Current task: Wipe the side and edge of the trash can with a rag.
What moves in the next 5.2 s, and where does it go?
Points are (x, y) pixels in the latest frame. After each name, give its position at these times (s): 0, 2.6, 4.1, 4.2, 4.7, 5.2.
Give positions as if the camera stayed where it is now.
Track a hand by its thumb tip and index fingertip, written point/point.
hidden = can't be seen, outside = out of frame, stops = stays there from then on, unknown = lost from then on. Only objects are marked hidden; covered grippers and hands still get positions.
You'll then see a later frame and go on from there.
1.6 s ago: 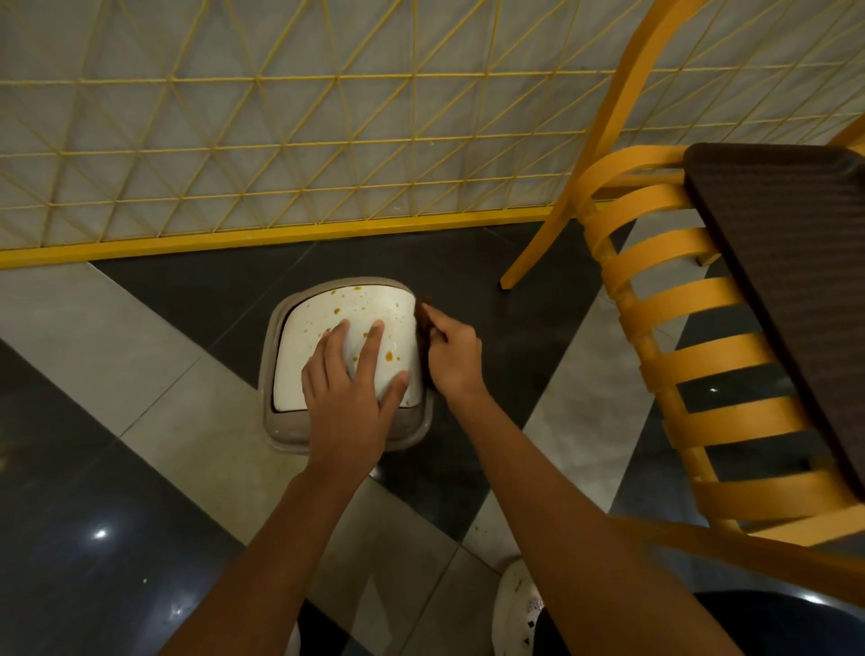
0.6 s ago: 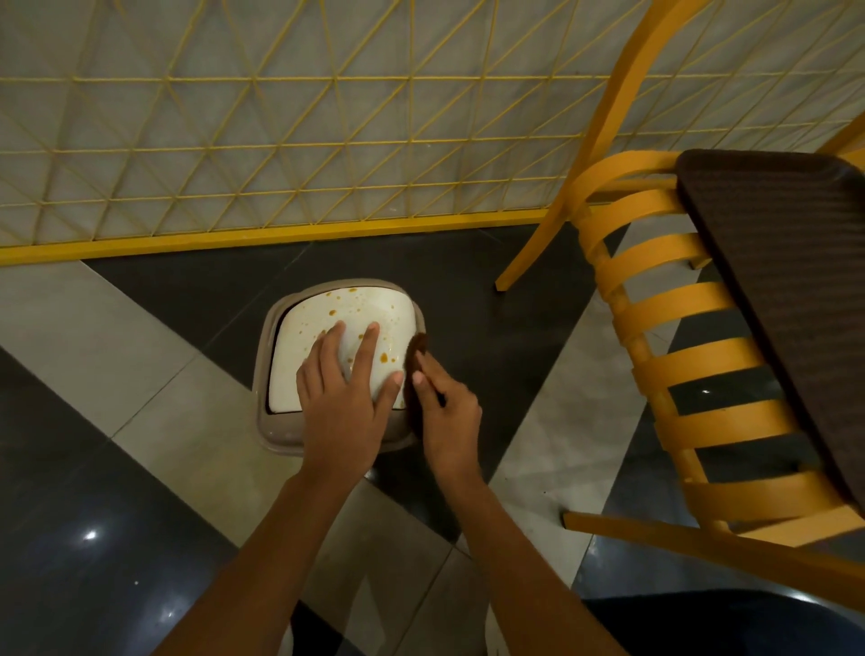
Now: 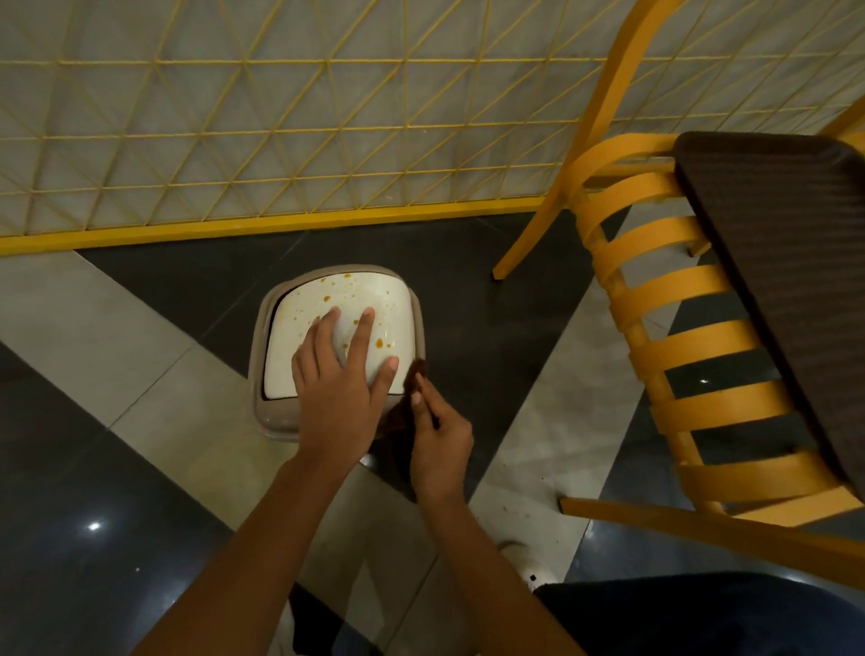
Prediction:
dark brown rag: (411, 390) (386, 393) (411, 345) (411, 332) (412, 319) (423, 368)
left hand: (393, 356)/(365, 316) (363, 285)/(319, 246) (364, 315)/(346, 272) stops
right hand: (415, 397)/(416, 374) (422, 367)/(424, 356) (420, 341)/(416, 322) (420, 324)/(414, 308) (420, 322)/(413, 308) (429, 384)/(422, 360)

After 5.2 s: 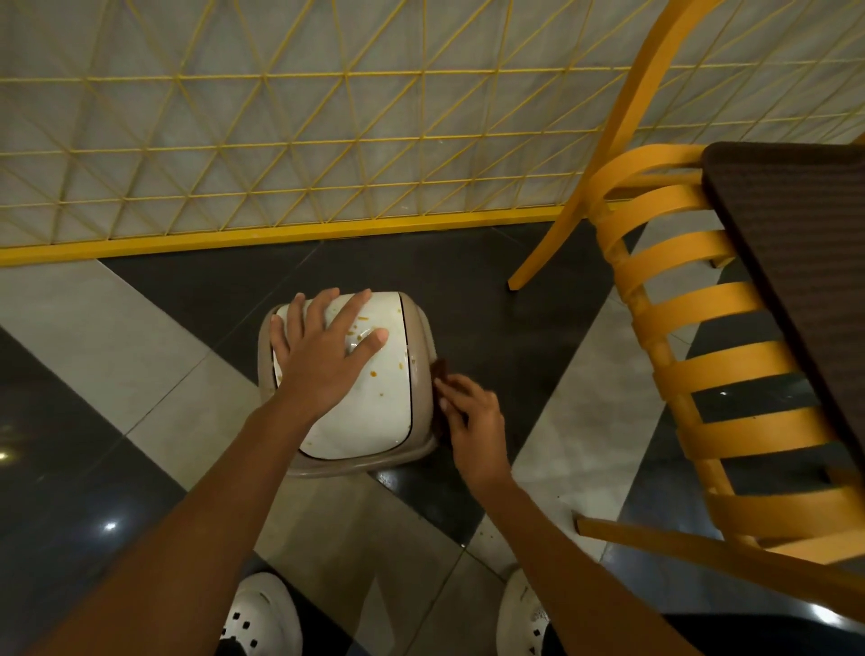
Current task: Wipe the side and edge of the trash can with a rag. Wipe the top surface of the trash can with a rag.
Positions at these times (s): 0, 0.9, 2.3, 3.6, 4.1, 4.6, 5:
dark brown rag: (438, 383) (431, 341) (397, 313) (388, 319) (394, 310) (374, 308) (352, 308)
left hand: (378, 325)/(365, 285) (378, 327)/(364, 284) (381, 326)/(364, 285) (379, 328)/(362, 284) (329, 347)/(284, 298) stops
right hand: (444, 399)/(437, 374) (439, 350)/(429, 328) (403, 299)/(393, 283) (387, 293)/(374, 284) (390, 298)/(386, 267) (370, 282)/(368, 274) (341, 284)/(339, 281)

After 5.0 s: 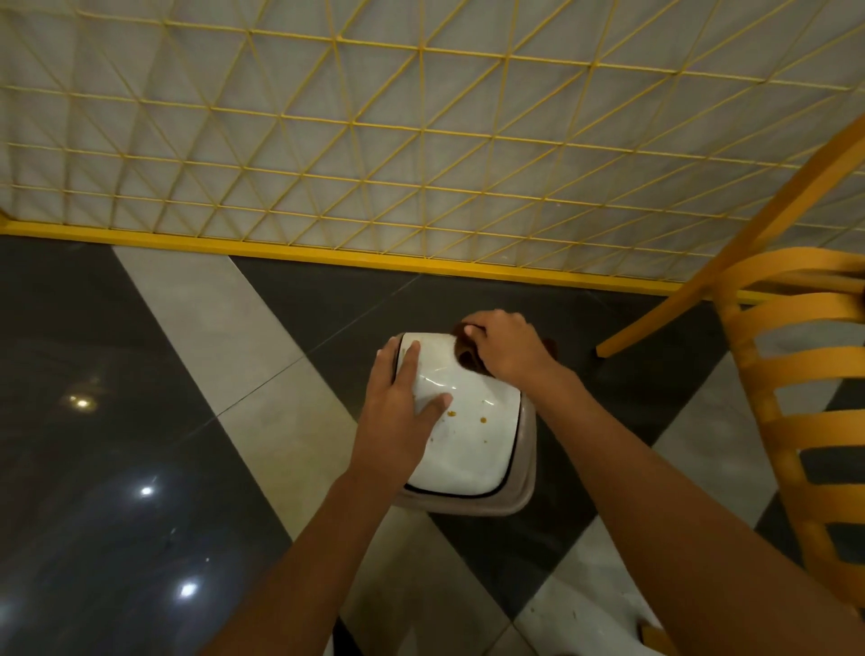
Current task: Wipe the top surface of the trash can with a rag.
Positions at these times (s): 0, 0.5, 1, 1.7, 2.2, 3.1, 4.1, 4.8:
dark brown rag: (470, 350) (445, 346) (455, 355) (479, 372) (500, 411) (468, 369) (463, 371) (469, 375)
left hand: (448, 389)/(411, 332) (446, 389)/(410, 332) (447, 388)/(411, 331) (447, 387)/(408, 331) (445, 387)/(408, 331) (440, 390)/(411, 336) (480, 357)/(474, 328) (477, 332)/(474, 319)
right hand: (467, 327)/(461, 322) (429, 324)/(414, 323) (446, 330)/(424, 325) (475, 368)/(456, 348) (499, 442)/(478, 407) (453, 339)/(451, 323) (502, 336)/(498, 325) (506, 339)/(501, 328)

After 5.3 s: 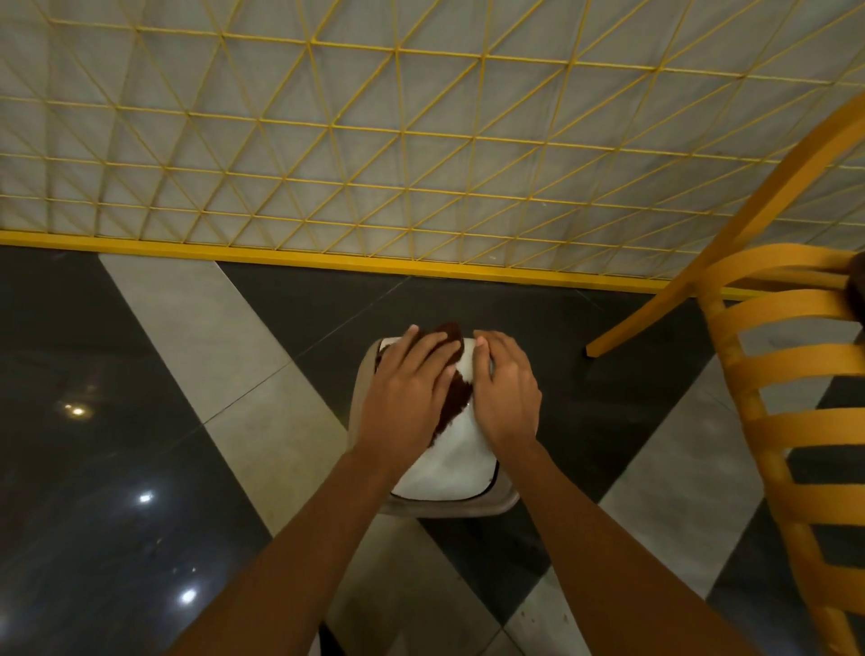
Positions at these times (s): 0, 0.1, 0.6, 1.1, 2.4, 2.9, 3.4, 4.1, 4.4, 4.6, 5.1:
dark brown rag: (443, 379) (431, 384) (411, 377) (412, 372) (385, 437) (387, 452) (425, 426) (454, 465) (426, 469) (441, 461) (418, 404)
left hand: (447, 366)/(447, 350) (433, 366)/(432, 349) (405, 345)/(404, 326) (403, 332)/(404, 317) (387, 434)/(360, 398) (393, 469)/(376, 426) (454, 466)/(450, 404) (465, 492)/(488, 470) (428, 529)/(454, 476) (445, 522)/(471, 465) (438, 437)/(422, 378)

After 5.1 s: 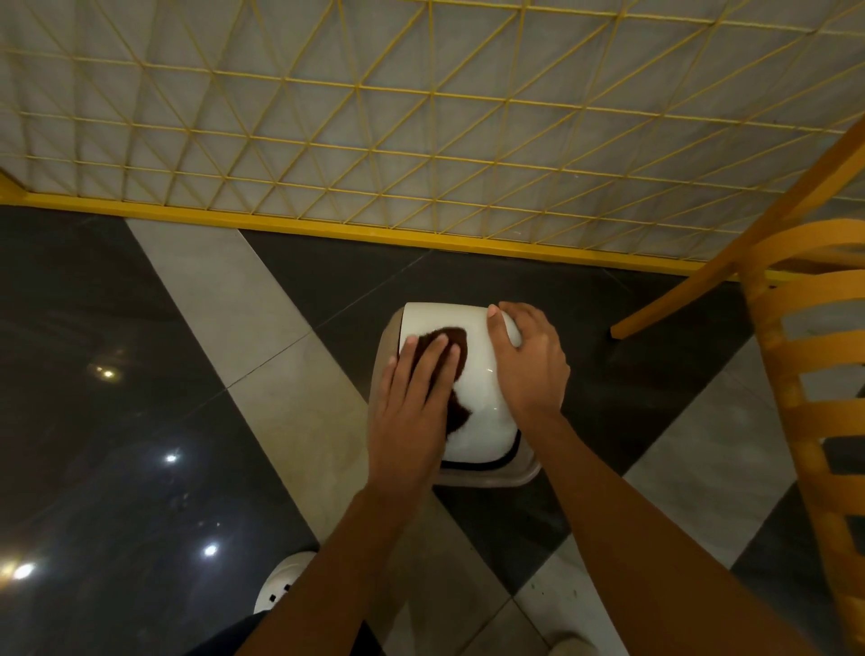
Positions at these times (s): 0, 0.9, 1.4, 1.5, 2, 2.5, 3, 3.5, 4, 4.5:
dark brown rag: (441, 375) (425, 347) (429, 336) (431, 330) (401, 374) (397, 357) (405, 403) (396, 351) (424, 330) (446, 321)
left hand: (460, 408)/(446, 348) (412, 317)/(396, 296) (418, 300)/(419, 288) (421, 289)/(426, 289) (377, 346)/(376, 330) (380, 321)/(386, 318) (378, 374)/(371, 359) (380, 305)/(387, 311) (416, 285)/(418, 295) (442, 283)/(432, 302)

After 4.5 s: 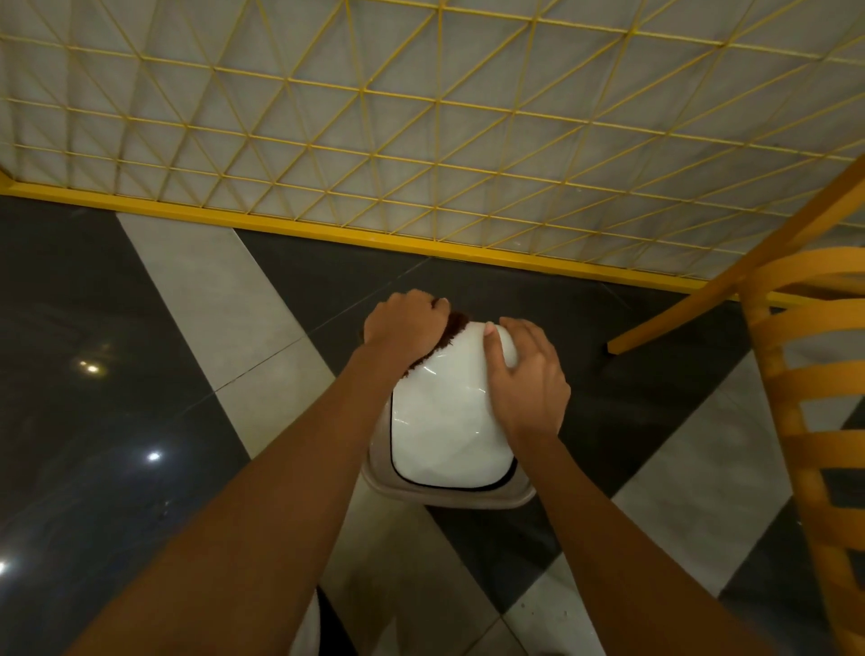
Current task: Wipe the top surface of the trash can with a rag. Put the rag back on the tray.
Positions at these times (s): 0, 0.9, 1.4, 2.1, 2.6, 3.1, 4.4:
dark brown rag: (445, 334) (393, 433) (401, 388) (410, 351) (419, 361) (545, 257) outside
left hand: (442, 296)/(431, 313) (407, 435)/(368, 396) (377, 351)/(373, 331) (465, 338)/(467, 312) (412, 314)/(399, 318) (515, 189)/(539, 203) outside
right hand: (494, 329)/(503, 315) (508, 330)/(504, 316) (506, 330)/(502, 316) (510, 332)/(511, 315) (478, 326)/(480, 313) (593, 237)/(580, 239) outside

